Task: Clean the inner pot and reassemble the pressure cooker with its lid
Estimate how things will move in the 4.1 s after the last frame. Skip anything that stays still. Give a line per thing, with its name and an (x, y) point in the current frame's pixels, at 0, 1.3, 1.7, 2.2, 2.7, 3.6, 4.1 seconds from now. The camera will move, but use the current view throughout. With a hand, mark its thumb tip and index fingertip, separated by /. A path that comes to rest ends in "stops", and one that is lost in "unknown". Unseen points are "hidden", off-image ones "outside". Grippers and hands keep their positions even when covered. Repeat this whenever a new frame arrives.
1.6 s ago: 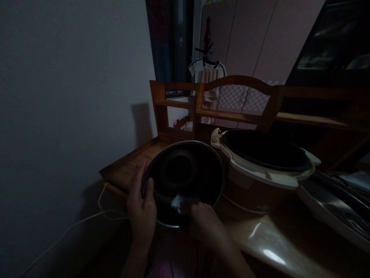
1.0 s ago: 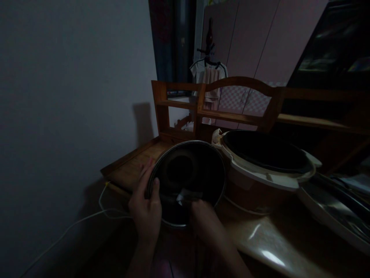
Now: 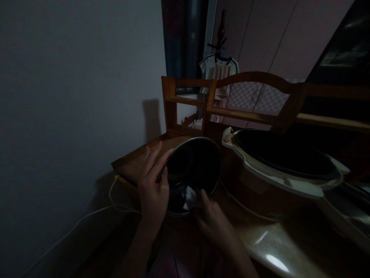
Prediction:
white cleaning wipe: (190, 198) (191, 195) (208, 184) (209, 190) (207, 193) (204, 195) (204, 196)
left hand: (168, 167)/(172, 150) (169, 166)/(174, 148) (167, 167)/(172, 148) (167, 173)/(177, 150) stops
right hand: (198, 213)/(197, 191) (194, 220)/(182, 202) (210, 210)/(200, 196) (214, 215)/(204, 191) (211, 211)/(200, 189) (212, 211)/(202, 191) (216, 212)/(202, 190)

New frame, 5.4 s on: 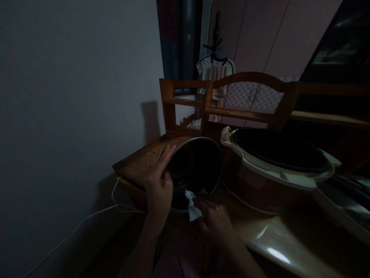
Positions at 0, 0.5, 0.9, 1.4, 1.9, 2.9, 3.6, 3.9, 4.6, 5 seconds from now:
black inner pot: (188, 172) (188, 172) (188, 171) (188, 171) (189, 172) (189, 173) (189, 172) (188, 171) (191, 165) (185, 164)
white cleaning wipe: (194, 205) (201, 199) (206, 194) (210, 189) (210, 190) (207, 194) (206, 195) (203, 200) (196, 199) (180, 200)
left hand: (167, 173)/(176, 147) (168, 174)/(176, 148) (166, 170)/(173, 145) (165, 170)/(173, 146) (164, 171)/(173, 146) (163, 170)/(173, 146) (166, 164)/(174, 144) (164, 159)/(165, 140) (172, 176)/(160, 168) (162, 168)/(153, 153)
right hand: (203, 218)/(192, 201) (210, 213)/(201, 193) (219, 208)/(205, 187) (226, 199)/(209, 182) (223, 197)/(207, 182) (219, 198)/(204, 185) (218, 201)/(201, 187) (215, 209)/(197, 195) (207, 205)/(192, 195) (190, 212)/(176, 193)

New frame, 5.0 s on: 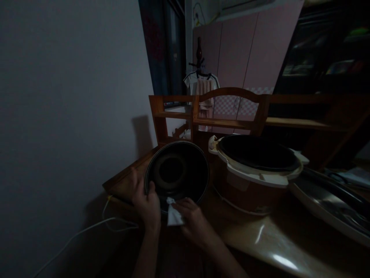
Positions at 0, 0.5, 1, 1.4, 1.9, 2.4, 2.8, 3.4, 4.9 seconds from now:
white cleaning wipe: (174, 212) (166, 214) (189, 205) (188, 205) (183, 202) (180, 197) (180, 198) (180, 203) (182, 199)
left hand: (154, 181)/(144, 167) (152, 171)/(155, 151) (157, 170)/(165, 150) (160, 171)/(170, 153) (160, 171)/(169, 153) (159, 173)/(170, 153) (158, 173)/(170, 153) (159, 174)/(169, 153) (159, 175)/(168, 156)
right hand: (184, 224)/(169, 206) (178, 232)/(163, 205) (196, 216)/(188, 199) (194, 218)/(187, 206) (186, 212)/(181, 207) (182, 204)/(180, 204) (183, 207)/(182, 213) (182, 210)/(182, 215) (184, 206)/(181, 204)

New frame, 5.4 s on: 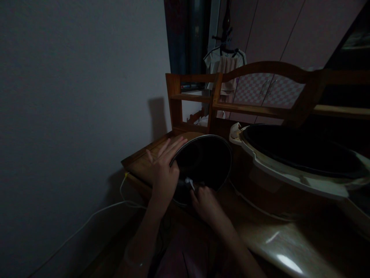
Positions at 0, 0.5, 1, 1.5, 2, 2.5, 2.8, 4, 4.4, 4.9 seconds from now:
white cleaning wipe: (191, 184) (193, 189) (195, 180) (191, 186) (193, 192) (194, 194) (194, 195) (198, 202) (206, 184) (195, 187)
right hand: (192, 191)/(193, 197) (194, 198)/(195, 207) (196, 187)/(195, 189) (191, 195)/(191, 200) (194, 203)/(194, 209) (196, 205)/(195, 211) (196, 206)/(196, 212) (203, 211)/(197, 213) (209, 188)/(206, 205) (196, 196)/(192, 203)

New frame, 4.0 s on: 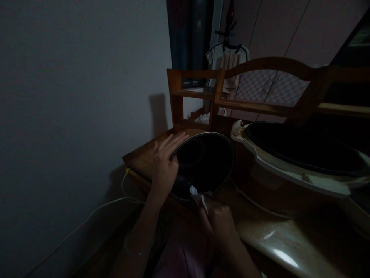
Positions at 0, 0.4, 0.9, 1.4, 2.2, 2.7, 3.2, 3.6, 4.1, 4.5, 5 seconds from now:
white cleaning wipe: (198, 198) (207, 181) (196, 183) (200, 180) (193, 186) (199, 191) (208, 184) (202, 187) (198, 190) (201, 190) (206, 187)
right hand: (203, 206)/(197, 208) (209, 185)/(206, 201) (196, 192)/(193, 199) (203, 183)/(199, 194) (195, 193)/(191, 200) (203, 198)/(205, 208) (210, 193)/(206, 179) (202, 198)/(201, 203) (199, 203)/(195, 196) (204, 204)/(200, 189) (212, 200)/(203, 183)

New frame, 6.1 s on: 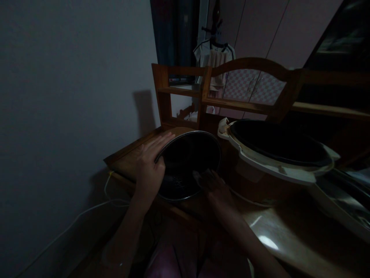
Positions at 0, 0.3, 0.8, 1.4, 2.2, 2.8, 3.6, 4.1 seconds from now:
white cleaning wipe: (199, 178) (203, 175) (203, 176) (196, 181) (194, 184) (189, 185) (182, 186) (182, 185)
right hand: (209, 189)/(196, 178) (213, 187)/(199, 175) (212, 190)/(199, 176) (204, 196)/(191, 179) (203, 201)/(188, 188) (200, 203)/(186, 189) (193, 201)/(178, 188) (191, 200)/(187, 199)

